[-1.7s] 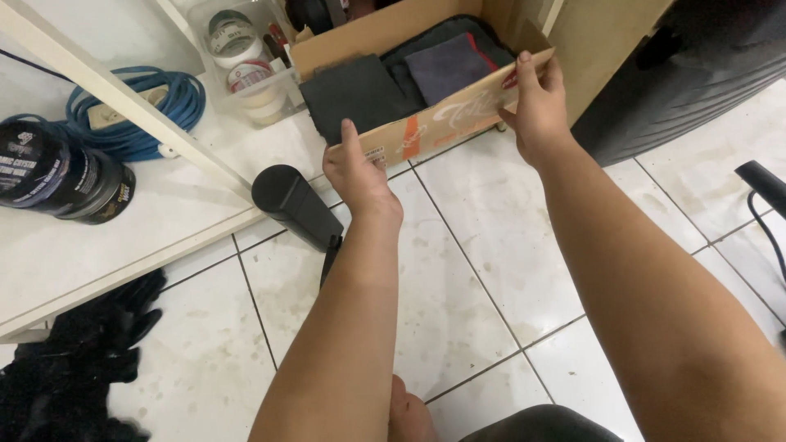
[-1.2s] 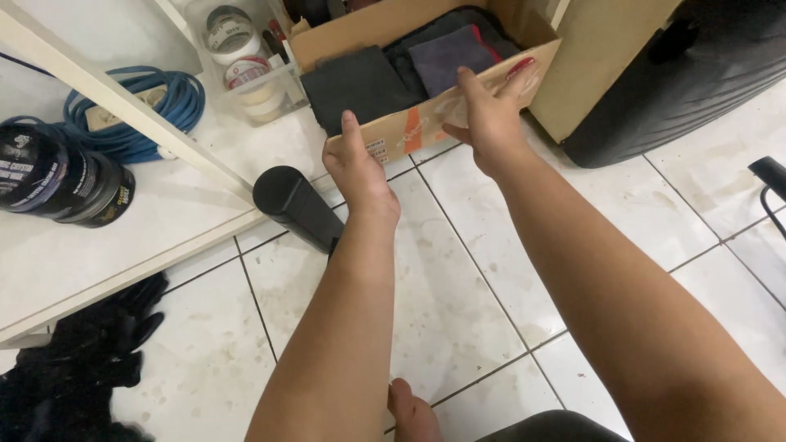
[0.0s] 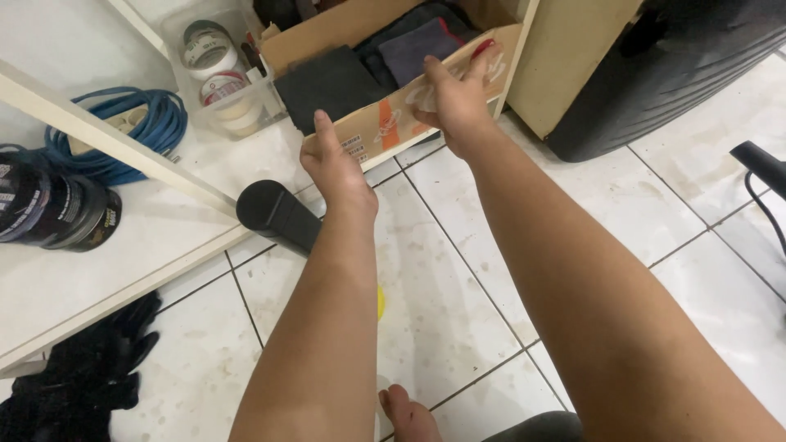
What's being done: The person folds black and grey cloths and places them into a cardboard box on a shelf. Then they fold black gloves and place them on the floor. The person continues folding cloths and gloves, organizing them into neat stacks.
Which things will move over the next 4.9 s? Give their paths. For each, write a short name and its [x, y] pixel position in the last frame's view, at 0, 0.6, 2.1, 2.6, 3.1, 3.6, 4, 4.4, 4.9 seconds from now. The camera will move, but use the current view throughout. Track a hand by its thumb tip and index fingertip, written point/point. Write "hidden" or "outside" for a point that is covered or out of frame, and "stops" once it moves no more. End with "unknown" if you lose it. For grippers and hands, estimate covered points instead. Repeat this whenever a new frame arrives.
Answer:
cardboard box: [393, 76] [400, 72] [414, 60] stops
bunch of black gloves: [59, 411] [59, 411] [59, 411] [59, 411] [59, 411] [59, 411] [59, 411] [59, 411] [141, 440]
left hand: [318, 115]/[325, 135] [319, 125]/[286, 153] [362, 402]/[367, 386] outside outside outside outside outside outside
right hand: [427, 56]/[497, 46] [437, 64]/[500, 55] [349, 426]/[364, 395] outside outside/[288, 437] outside outside outside outside

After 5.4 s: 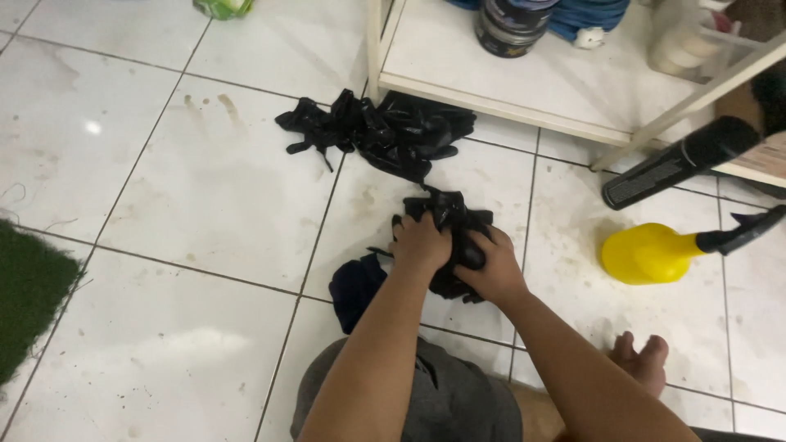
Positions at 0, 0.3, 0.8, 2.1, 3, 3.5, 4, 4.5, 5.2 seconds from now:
bunch of black gloves: [457, 243] [493, 275] [495, 286] [500, 316] [500, 316] [507, 311] [535, 318] [597, 354] [597, 354]
bunch of black gloves: [387, 130] [387, 130] [387, 130] [415, 165] [472, 243] [457, 238] stops
purple-grey cloth: [288, 190] [288, 190] [288, 190] [288, 190] hidden hidden [506, 365] [521, 367] [556, 338]
left hand: [449, 224]/[429, 216] [512, 275]/[483, 257] [499, 246]/[459, 230] [401, 167]/[382, 158] [482, 297]/[460, 260] [485, 334]/[484, 335] [497, 352]/[489, 326] [533, 344]/[528, 337] [578, 372]/[537, 314]
right hand: [450, 268]/[461, 233] [500, 311]/[514, 270] [505, 288]/[526, 255] [431, 188]/[431, 159] [538, 318]/[538, 269] [539, 389]/[538, 329] [573, 365]/[568, 316] [519, 359]/[514, 326] [560, 320]/[554, 305]

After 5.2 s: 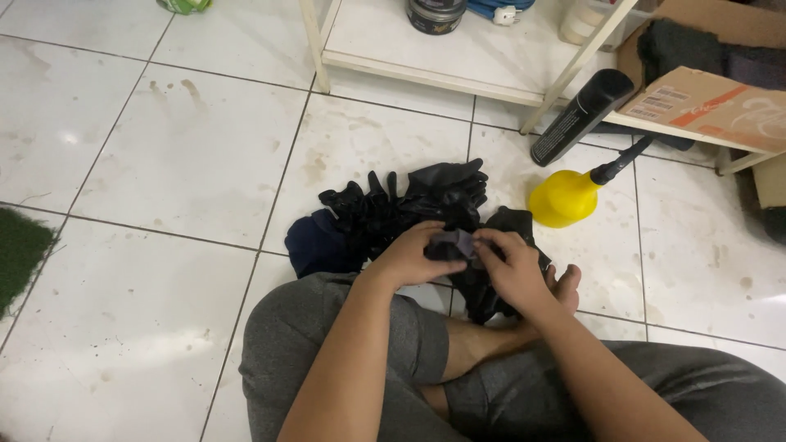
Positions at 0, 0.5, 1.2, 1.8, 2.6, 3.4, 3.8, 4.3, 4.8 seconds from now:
black cloth: [447, 252] [444, 264] [395, 210] [480, 247] [492, 249] [506, 250] [490, 259] [491, 251] [496, 227]
purple-grey cloth: [457, 243] [453, 212] [375, 189] [441, 243] [435, 225] [436, 232] stops
left hand: [472, 266]/[452, 235] [451, 208]/[446, 207] [388, 163]/[380, 175] [467, 210]/[447, 206] [484, 217]/[484, 216] [453, 240]/[438, 230] [467, 245]/[444, 231] [449, 237]/[425, 229] [453, 216]/[453, 219]
right hand: [477, 244]/[474, 234] [447, 243]/[444, 227] [374, 218]/[421, 160] [517, 234]/[501, 235] [549, 224]/[532, 200] [585, 210]/[572, 210] [539, 219]/[539, 237] [561, 217]/[554, 217] [559, 207]/[558, 200]

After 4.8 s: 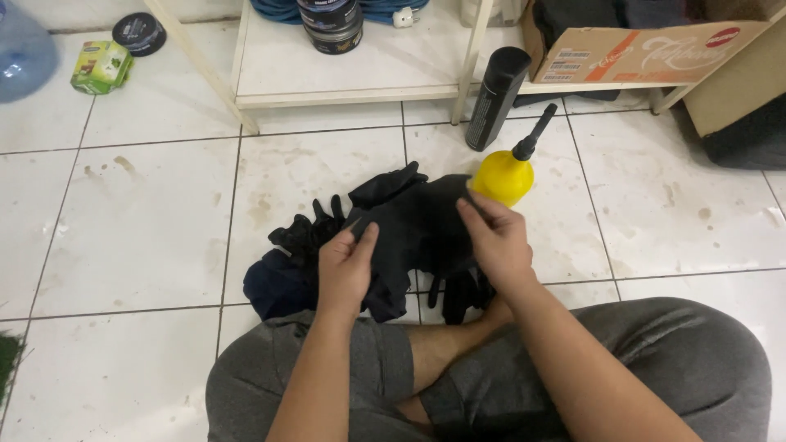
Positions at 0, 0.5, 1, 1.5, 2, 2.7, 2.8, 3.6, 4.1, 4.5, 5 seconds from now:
black cloth: [415, 233] [406, 250] [408, 255] [395, 247] [411, 238] [417, 264] [417, 261] [413, 245] stops
left hand: [373, 233]/[377, 235] [393, 237]/[406, 229] [396, 229]/[410, 220] [348, 214]/[367, 188] [397, 244]/[391, 218] [412, 299]/[399, 242] [404, 297]/[404, 256] [405, 252]/[393, 231] [426, 268]/[428, 260] [388, 234]/[369, 221] [392, 228]/[386, 223]
right hand: [464, 201]/[466, 193] [413, 250]/[399, 232] [421, 240]/[423, 219] [426, 257]/[422, 205] [444, 224]/[440, 186] [439, 277]/[437, 246] [441, 262]/[438, 242] [429, 243]/[444, 222] [441, 240]/[440, 216] [436, 242]/[443, 217] [423, 230]/[431, 225]

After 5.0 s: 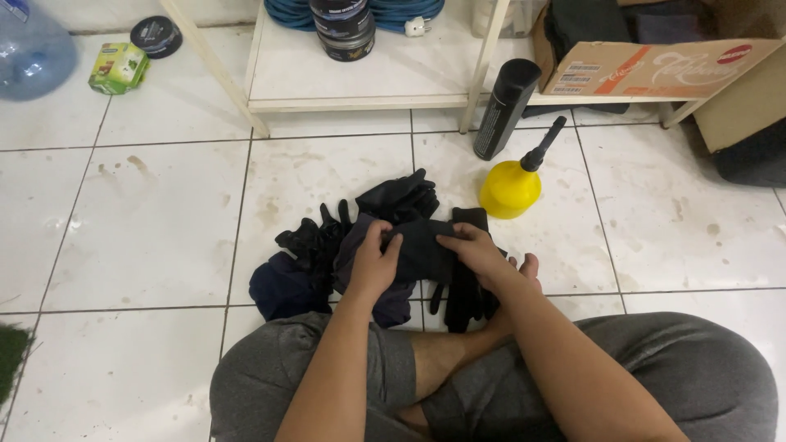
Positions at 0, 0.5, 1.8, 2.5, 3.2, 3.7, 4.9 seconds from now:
black cloth: [419, 250] [419, 250] [417, 146] [427, 58] [428, 54] [417, 54] [389, 72]
purple-grey cloth: [362, 268] [362, 268] [362, 268] [362, 268] [362, 268] [362, 268] [385, 278]
left hand: [400, 234]/[394, 228] [412, 233]/[389, 224] [411, 147]/[391, 135] [416, 92]/[412, 76] [414, 86]/[412, 71] [403, 88]/[401, 74] [374, 228]/[366, 223]
right hand: [431, 237]/[439, 232] [439, 231]/[458, 198] [436, 154]/[452, 140] [426, 99]/[422, 77] [423, 90]/[422, 73] [411, 93]/[410, 76] [395, 242]/[396, 227]

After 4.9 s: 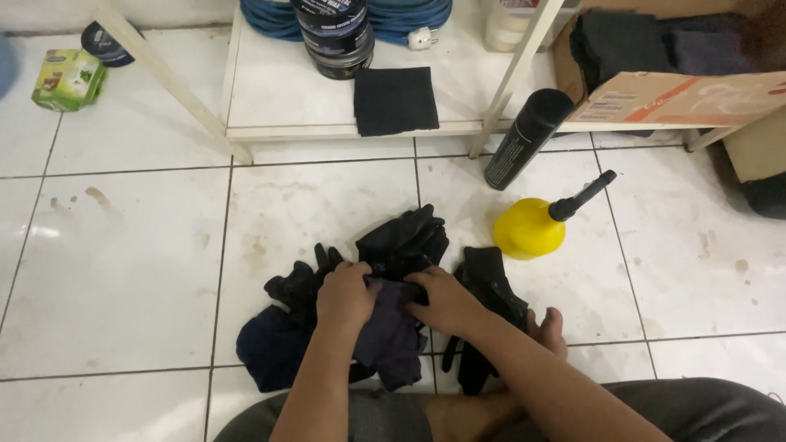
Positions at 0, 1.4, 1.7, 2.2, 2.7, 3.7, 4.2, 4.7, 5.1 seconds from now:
purple-grey cloth: [391, 329] [415, 307] [443, 298] [445, 279] [436, 286] [434, 276] [435, 266] [426, 264] [422, 284]
left hand: [379, 281]/[368, 271] [378, 255]/[402, 258] [364, 237]/[426, 263] [417, 269]/[412, 243] [406, 299]/[404, 260] [387, 311]/[382, 263] [386, 277]/[384, 258] [364, 260]/[381, 251] [363, 242]/[366, 248]
right hand: [404, 301]/[403, 278] [443, 311]/[442, 322] [485, 260]/[454, 248] [468, 265]/[499, 227] [478, 294]/[470, 253] [494, 279]/[492, 235] [497, 268]/[503, 212] [493, 259]/[489, 243] [487, 234]/[476, 220]

